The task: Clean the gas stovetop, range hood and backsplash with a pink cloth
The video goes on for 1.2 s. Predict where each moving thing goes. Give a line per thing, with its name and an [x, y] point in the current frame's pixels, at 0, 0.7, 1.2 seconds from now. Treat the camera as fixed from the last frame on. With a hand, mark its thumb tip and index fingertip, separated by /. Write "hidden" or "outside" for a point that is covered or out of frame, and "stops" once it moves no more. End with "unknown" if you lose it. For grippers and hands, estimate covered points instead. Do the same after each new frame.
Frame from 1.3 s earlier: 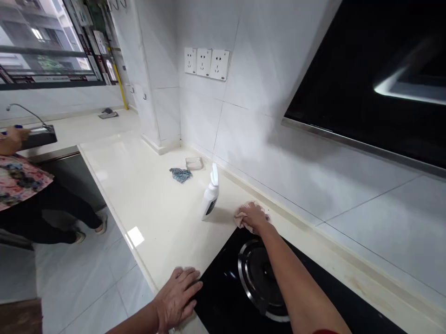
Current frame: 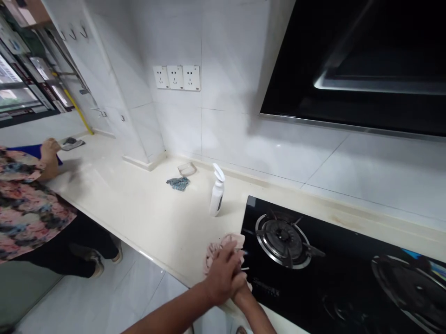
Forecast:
pink cloth: [224, 255] [221, 242] [157, 219]
left hand: [246, 278]/[244, 254] [231, 249]/[229, 236] [159, 212]/[159, 211]
right hand: [223, 267]/[219, 251] [265, 288]/[267, 271] [265, 288]/[268, 270]

